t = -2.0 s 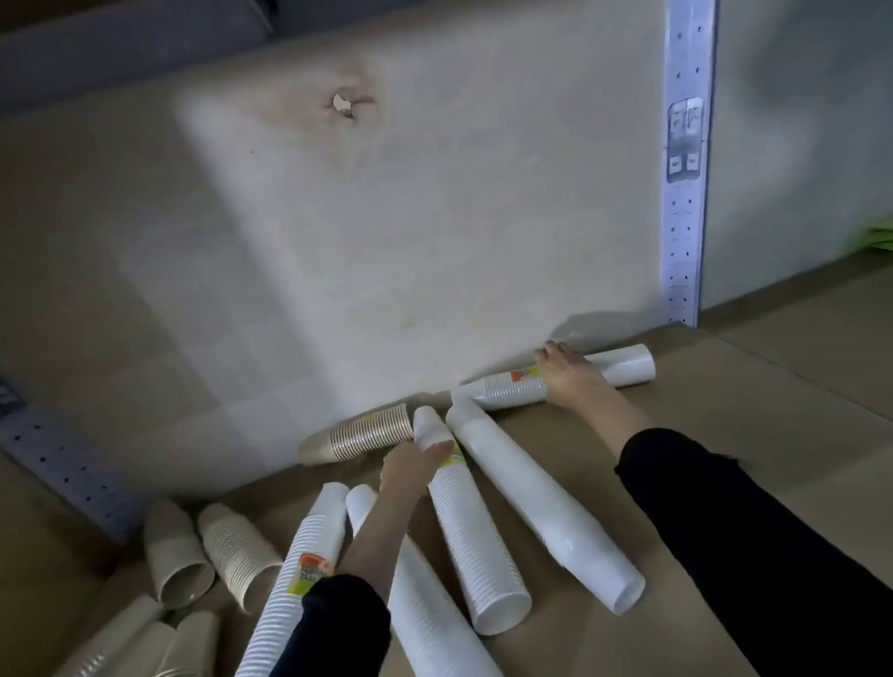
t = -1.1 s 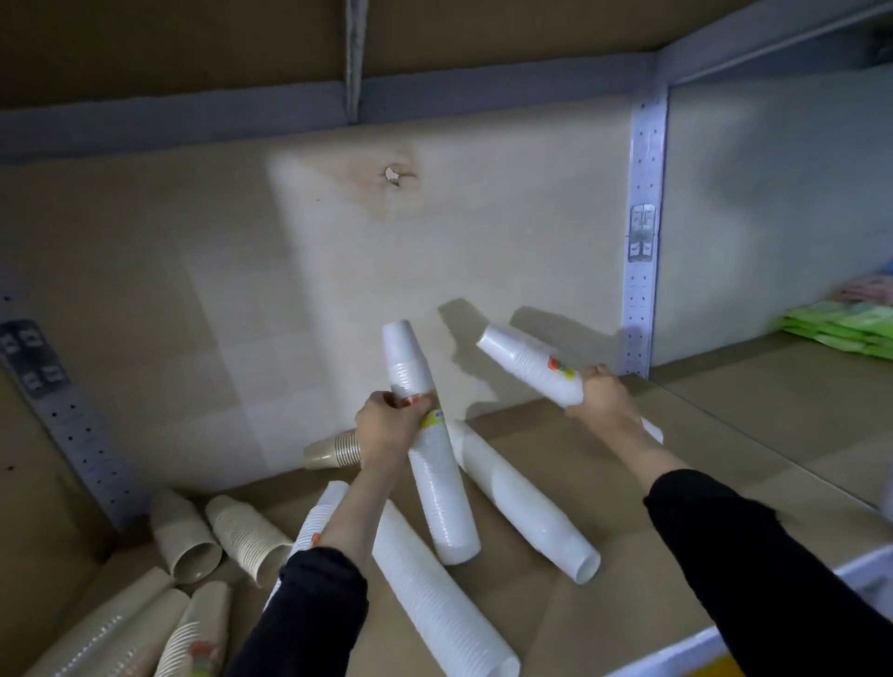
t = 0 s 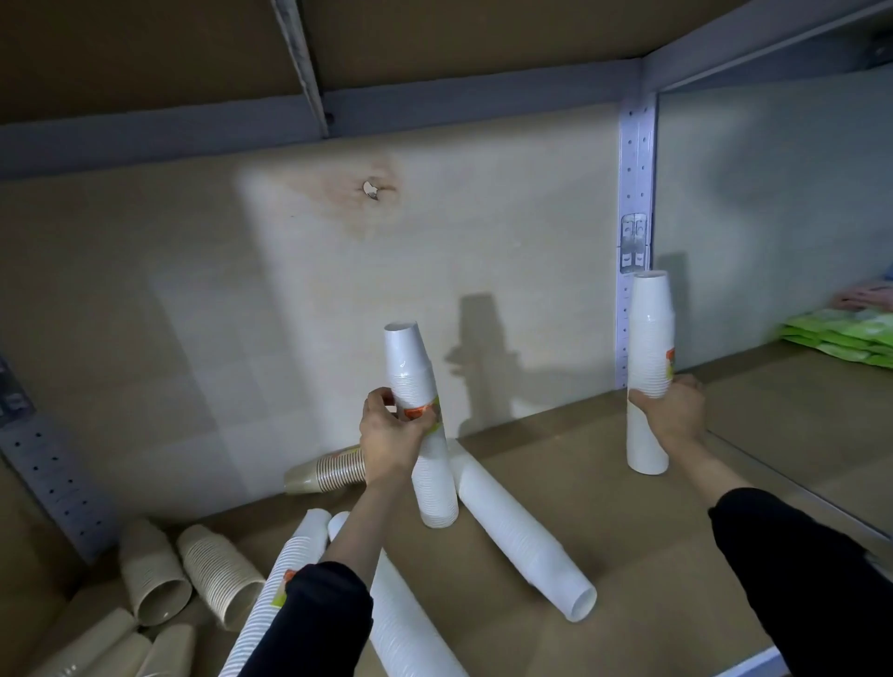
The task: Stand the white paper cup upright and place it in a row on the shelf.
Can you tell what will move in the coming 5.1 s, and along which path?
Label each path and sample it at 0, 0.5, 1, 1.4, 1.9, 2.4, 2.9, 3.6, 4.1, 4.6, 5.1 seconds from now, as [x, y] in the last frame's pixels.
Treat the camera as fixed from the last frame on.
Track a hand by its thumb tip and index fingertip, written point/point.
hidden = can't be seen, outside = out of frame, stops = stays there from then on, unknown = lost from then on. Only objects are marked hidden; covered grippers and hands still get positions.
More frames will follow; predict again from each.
white paper cup stack: [523, 532] [523, 532] [523, 532] [523, 532] [523, 532] [521, 529] [561, 478] [753, 452] [748, 437] stops
white paper cup stack: [406, 625] [406, 625] [406, 625] [406, 625] [406, 625] [417, 626] [434, 616] [502, 452] [517, 454] [513, 453] [507, 451]
left hand: [434, 407]/[397, 395] [428, 420]/[399, 405] [369, 486]/[356, 463] [340, 530]/[329, 505] [328, 544]/[317, 523] [369, 530]/[344, 545] [405, 486]/[385, 517] [515, 384]/[473, 354] [531, 397]/[488, 366] [525, 399]/[481, 369] [483, 403]/[459, 376]
right hand: [632, 397]/[665, 389] [631, 401]/[663, 396] [593, 488]/[601, 495] [578, 518]/[592, 531] [545, 568]/[590, 559] [557, 585]/[594, 577] [627, 486]/[656, 490] [724, 336]/[764, 325] [732, 327]/[766, 304] [722, 324]/[757, 299] [734, 320]/[772, 288]

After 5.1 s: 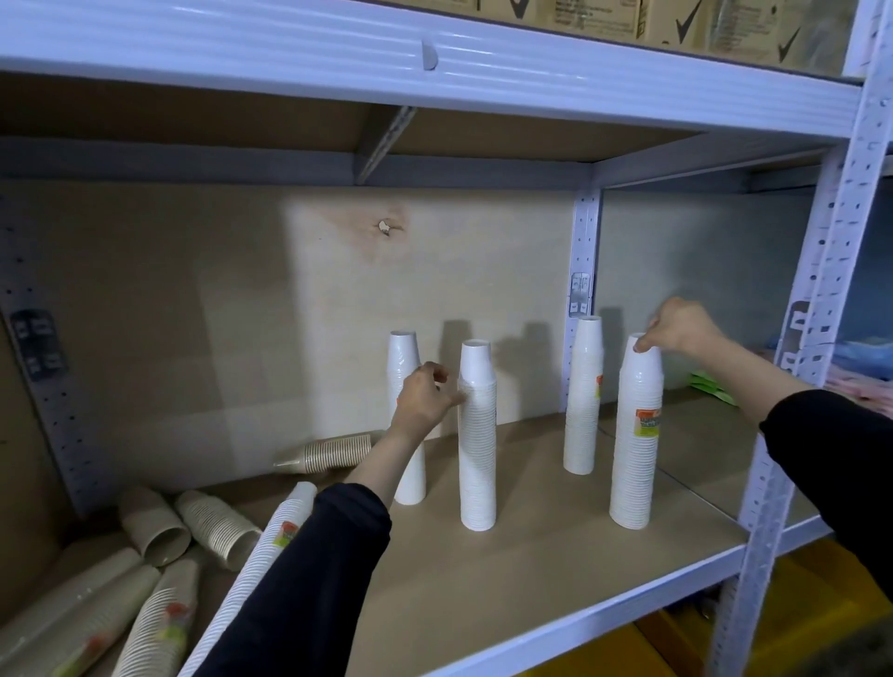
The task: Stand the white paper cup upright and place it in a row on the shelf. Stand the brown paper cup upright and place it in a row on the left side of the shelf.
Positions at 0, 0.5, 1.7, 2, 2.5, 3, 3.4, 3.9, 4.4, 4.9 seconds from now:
white paper cup stack: [254, 575] [254, 575] [268, 576] [278, 562] [265, 531] [288, 428] [291, 432] stops
brown paper cup stack: [328, 454] [328, 454] [320, 451] [325, 452] [329, 417] [344, 429] stops
brown paper cup stack: [219, 528] [219, 528] [219, 528] [219, 528] [219, 528] [219, 528] [219, 528] [219, 528] [219, 528] [199, 510]
left hand: [461, 392]/[443, 373] [433, 414]/[422, 396] [291, 517]/[267, 510] [284, 527]/[267, 513] [293, 467]/[262, 458] [301, 410]/[265, 401] [304, 415]/[266, 403] [296, 430]/[259, 415] [197, 491]/[179, 484] [127, 502]/[125, 508]
right hand: [633, 348]/[659, 331] [606, 362]/[618, 351] [326, 456]/[327, 440] [325, 461]/[321, 433] [327, 444]/[343, 419] [339, 438]/[356, 433] [342, 452]/[362, 441] [349, 471]/[358, 468] [299, 521]/[307, 518] [208, 520]/[214, 494]

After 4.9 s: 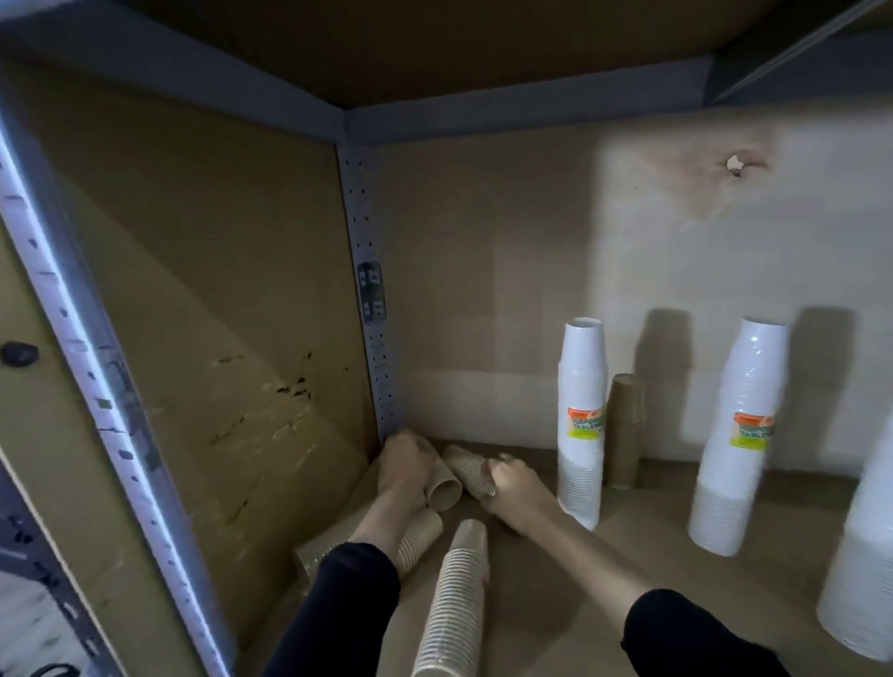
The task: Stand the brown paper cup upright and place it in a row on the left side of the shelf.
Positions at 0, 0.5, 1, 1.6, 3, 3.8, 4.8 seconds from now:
brown paper cup stack: [430, 472] [430, 465] [421, 420] [399, 445] stops
brown paper cup stack: [477, 475] [477, 465] [490, 436] stops
brown paper cup stack: [329, 544] [329, 544] [329, 544] [329, 544] [348, 506] stops
brown paper cup stack: [453, 603] [453, 603] [453, 603] [453, 603] [490, 504] stops
left hand: [422, 446]/[418, 450] [435, 445]/[411, 457] [433, 432]/[399, 418] [402, 475]/[390, 471] [359, 496]/[324, 482] [335, 550]/[332, 546] [335, 595]/[320, 578]
right hand: [485, 489]/[489, 462] [476, 491]/[493, 469] [479, 468]/[511, 445] [481, 494]/[502, 494] [471, 482]/[507, 459] [407, 569]/[435, 584] [385, 538]/[429, 492]

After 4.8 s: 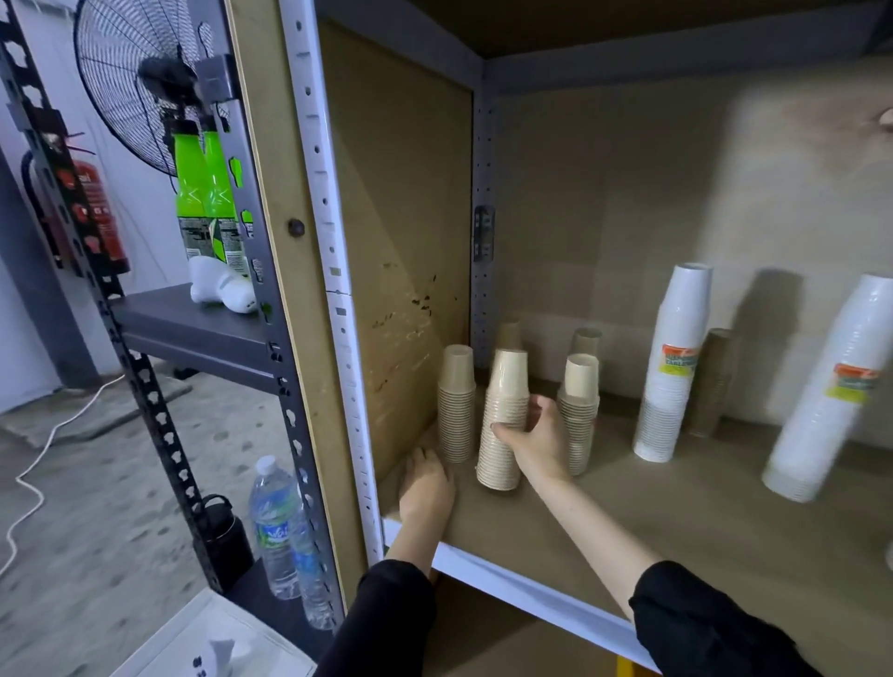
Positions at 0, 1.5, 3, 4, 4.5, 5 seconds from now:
brown paper cup stack: [508, 339] [508, 339] [508, 339] [515, 362] stops
brown paper cup stack: [504, 420] [504, 443] [497, 445] stops
brown paper cup stack: [576, 415] [576, 415] [577, 419] [573, 421] [569, 426] [563, 429]
left hand: [442, 466]/[427, 455] [462, 351]/[457, 347] [465, 341]/[471, 341] [518, 322]/[515, 320] [513, 328]/[517, 328] [511, 330]/[514, 326]
right hand: [489, 426]/[526, 401] [501, 382]/[494, 373] [552, 350]/[551, 354] [576, 367]/[569, 357] [560, 362]/[566, 355] [558, 367]/[564, 364]

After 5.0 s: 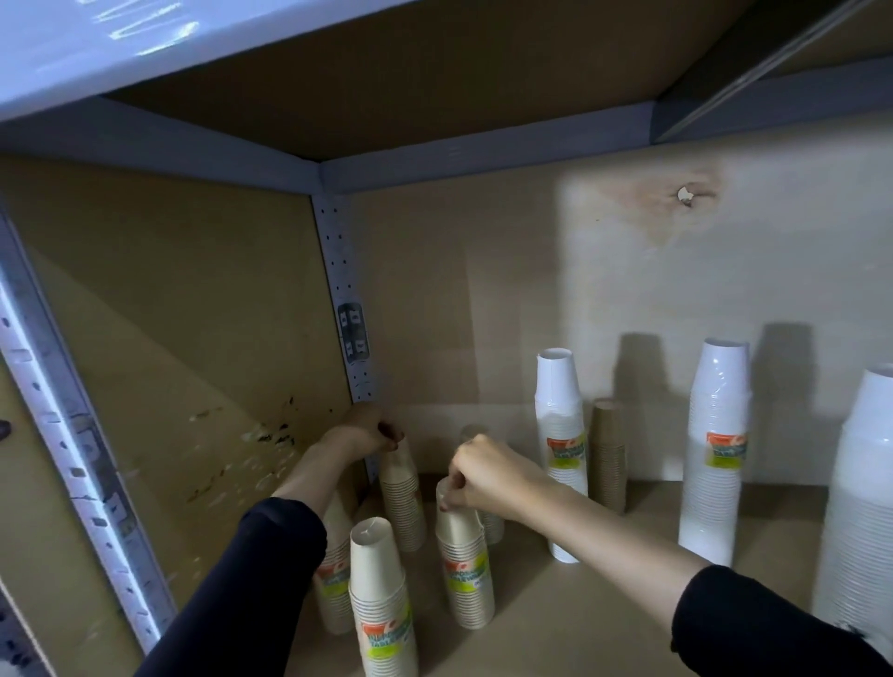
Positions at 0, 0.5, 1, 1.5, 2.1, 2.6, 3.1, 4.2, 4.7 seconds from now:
brown paper cup stack: [607, 454] [607, 454] [607, 454] [607, 454] [611, 456] [606, 459] [607, 463] [606, 470] [613, 472]
brown paper cup stack: [400, 493] [398, 497] [395, 498] [415, 512] stops
left hand: [392, 443]/[396, 434] [404, 441]/[401, 434] [394, 441]/[399, 432] [436, 423]/[434, 408] [480, 420]/[475, 412] [491, 433]/[475, 432] [469, 438]/[475, 431] stops
right hand: [439, 493]/[449, 482] [446, 495]/[439, 478] [448, 489]/[444, 473] [553, 417]/[537, 403] [619, 404]/[608, 404] [602, 407]/[602, 406] [606, 406]/[601, 398] [605, 413]/[598, 406] [602, 419]/[600, 405]

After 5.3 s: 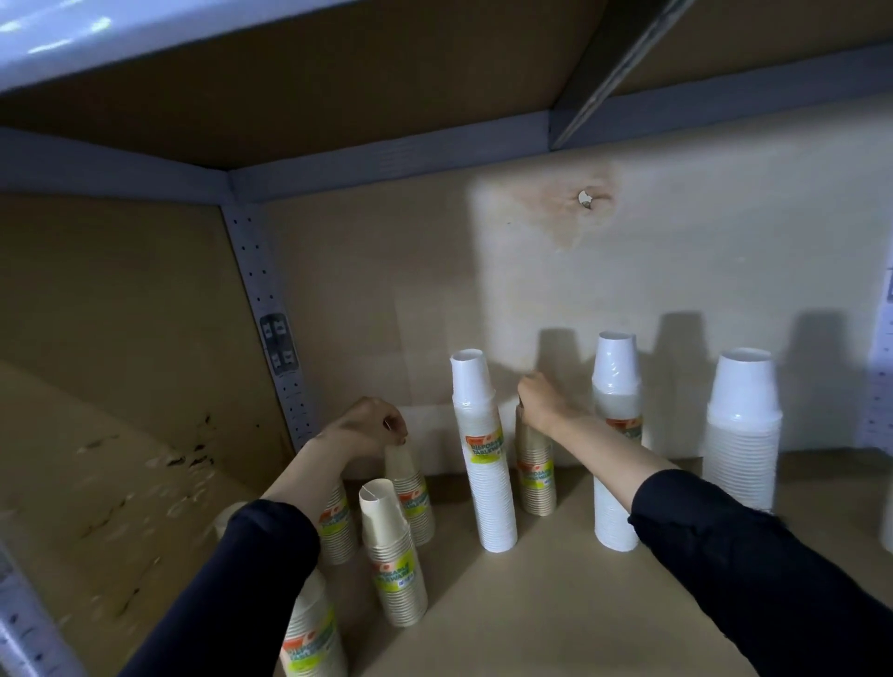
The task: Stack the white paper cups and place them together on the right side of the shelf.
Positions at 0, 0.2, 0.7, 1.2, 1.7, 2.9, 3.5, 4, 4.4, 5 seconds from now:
white paper cup stack: [739, 472] [739, 472] [739, 472] [739, 472] [739, 472] [717, 485] [708, 478] [705, 475] [706, 478] [698, 476]
left hand: [403, 434]/[403, 431] [406, 428]/[402, 421] [416, 441]/[421, 442] [567, 418]/[563, 413] [730, 356]/[726, 337] [718, 361]/[733, 354] [706, 363]/[721, 350] [702, 353]/[705, 341] [608, 337]/[608, 327] [637, 368]/[593, 359]
right hand: [527, 409]/[528, 402] [541, 403]/[542, 393] [596, 438]/[586, 427] [806, 408]/[810, 430] outside outside outside outside [774, 351]/[764, 334] [673, 400]/[676, 377]

